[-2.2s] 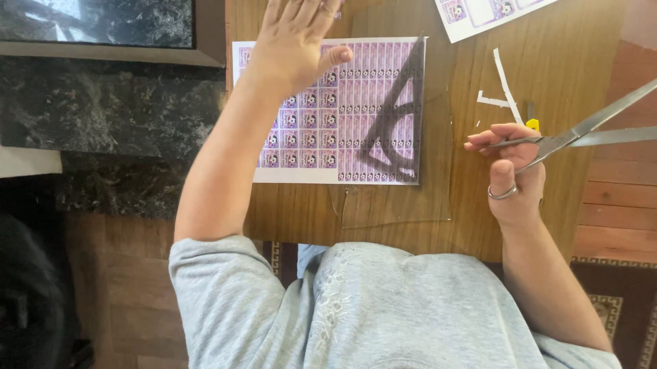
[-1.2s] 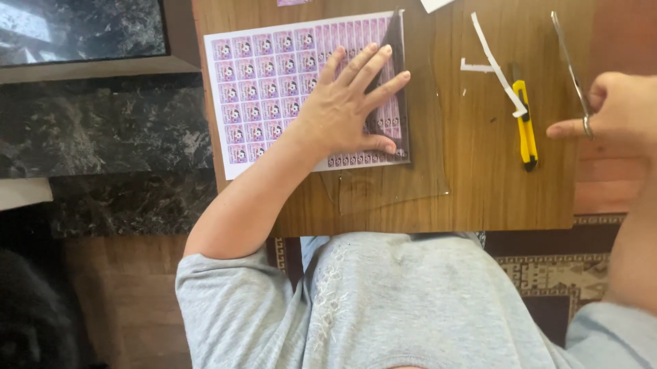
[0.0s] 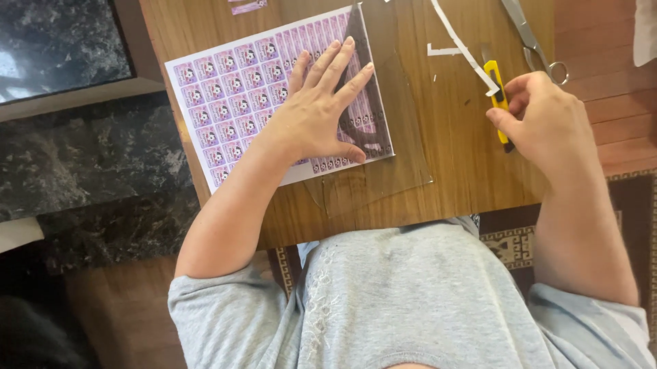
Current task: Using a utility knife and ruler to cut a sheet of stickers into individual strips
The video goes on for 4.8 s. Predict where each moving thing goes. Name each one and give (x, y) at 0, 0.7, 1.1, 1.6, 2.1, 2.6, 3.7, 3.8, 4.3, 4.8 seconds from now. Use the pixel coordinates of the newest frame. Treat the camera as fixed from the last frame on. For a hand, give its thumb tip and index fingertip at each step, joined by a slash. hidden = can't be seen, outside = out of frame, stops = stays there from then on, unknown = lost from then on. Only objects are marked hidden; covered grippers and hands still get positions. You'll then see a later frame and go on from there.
yellow utility knife: (499, 103) (442, 101) (434, 105) (391, 172) stops
left hand: (366, 164)/(372, 65) (363, 163)/(359, 59) (365, 160)/(355, 44) (382, 141)/(359, 46) (384, 144)/(359, 45) (379, 147)/(359, 46) stops
right hand: (492, 113)/(511, 95) (476, 103)/(477, 122) (440, 144)/(450, 125) (387, 184)/(384, 161) (386, 190)/(384, 162) stops

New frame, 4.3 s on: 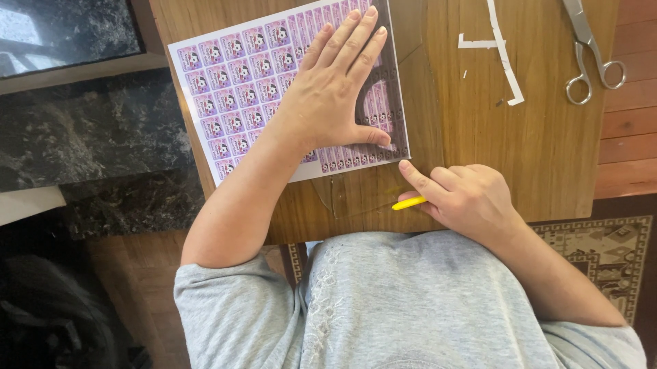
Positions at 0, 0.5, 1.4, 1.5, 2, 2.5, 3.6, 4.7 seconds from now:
yellow utility knife: (411, 202) (411, 203) (411, 202) (412, 201) (439, 52) (393, 23) (393, 28) (396, 51)
right hand: (400, 197)/(403, 165) (398, 198)/(403, 165) (399, 198)/(404, 166) (401, 196)/(405, 166) (439, 82)/(448, 32) (407, 52)/(401, 5) (410, 46)/(395, 6) (409, 77)/(403, 40)

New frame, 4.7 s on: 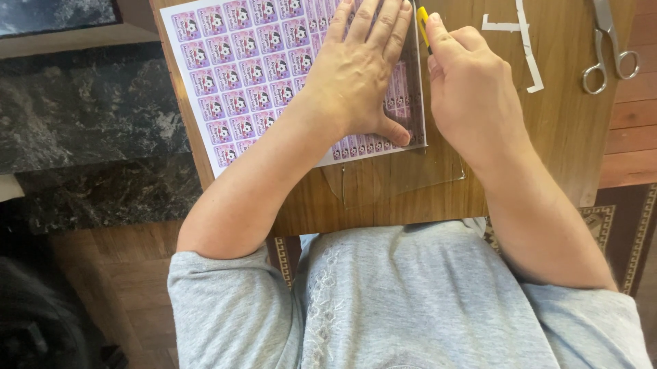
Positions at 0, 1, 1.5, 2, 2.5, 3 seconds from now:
yellow utility knife: (425, 29) (434, 27) (454, 10) (442, 3) (439, 6) (437, 6)
right hand: (438, 58)/(433, 17) (451, 53)/(439, 13) (485, 29)/outside (461, 6)/outside (463, 8)/outside (465, 11)/(444, 3)

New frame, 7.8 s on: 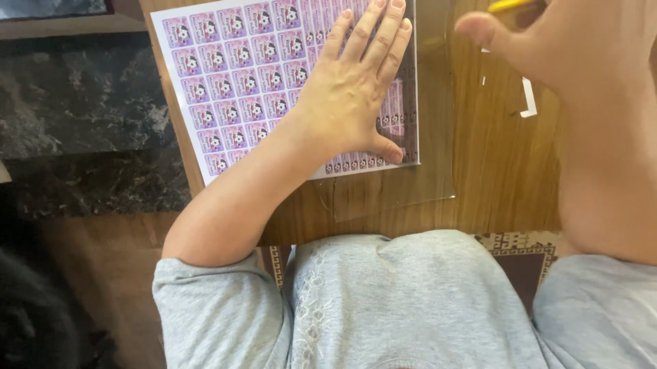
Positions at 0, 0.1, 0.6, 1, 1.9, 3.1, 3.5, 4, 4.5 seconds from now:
yellow utility knife: (510, 5) (518, 20) (514, 39) (432, 62) (422, 55) (423, 94) (422, 96) (422, 97) (488, 78)
left hand: (403, 159)/(408, 24) (403, 160)/(407, 24) (405, 160)/(409, 23) (406, 158)/(407, 23) (407, 158)/(408, 26) (404, 158)/(403, 37) (403, 156)/(403, 38) (403, 157)/(402, 35) (404, 160)/(406, 32)
right hand: (458, 17)/(536, 37) (464, 32)/(554, 19) (525, 83)/(525, 53) (437, 102)/(448, 51) (434, 96)/(431, 50) (440, 133)/(432, 90) (439, 136)/(433, 92) (439, 136)/(431, 93) (501, 110)/(503, 66)

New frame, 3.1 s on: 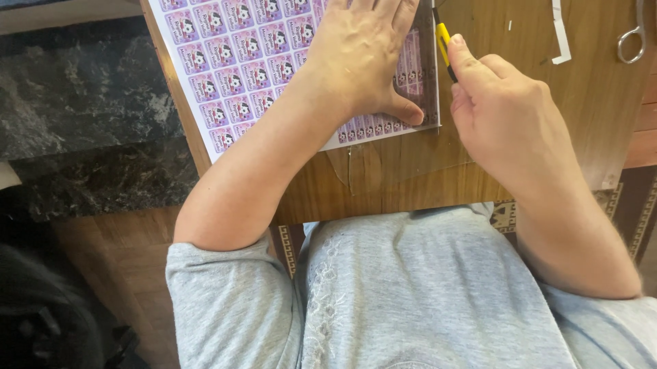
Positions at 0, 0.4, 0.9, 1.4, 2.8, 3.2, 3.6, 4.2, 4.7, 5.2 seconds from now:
yellow utility knife: (445, 44) (444, 47) (444, 48) (521, 17) (456, 20) (454, 22) (454, 24) (455, 24) (491, 18) (446, 1)
right hand: (464, 88)/(455, 39) (463, 91)/(455, 42) (463, 91)/(454, 42) (536, 54)/outside (495, 13)/(464, 14) (493, 18)/(465, 13) (493, 19)/(464, 15) (499, 25)/(463, 18) (504, 19)/outside outside

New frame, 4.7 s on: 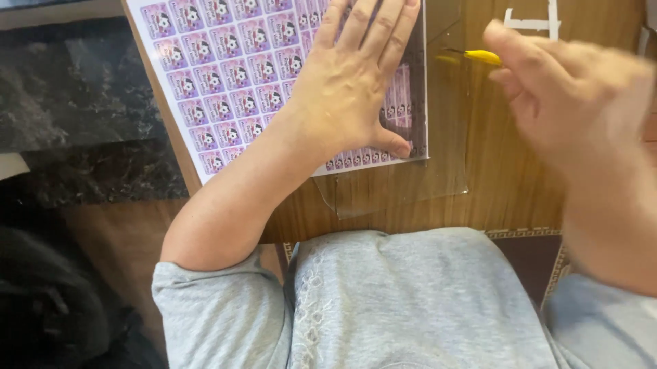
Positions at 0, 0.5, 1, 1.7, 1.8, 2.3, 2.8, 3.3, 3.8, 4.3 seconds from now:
yellow utility knife: (485, 57) (445, 26) (444, 34) (441, 36) (440, 35) (441, 37) (437, 46) (443, 38) (449, 31) (514, 6)
right hand: (498, 60)/(492, 32) (446, 13)/(462, 17) (449, 15)/(484, 22) (443, 19)/(485, 20) (440, 19)/(482, 20) (445, 23)/(483, 26) (436, 37)/(461, 36) (431, 33)/(464, 34) (449, 23)/(484, 33) (548, 38)/(542, 24)

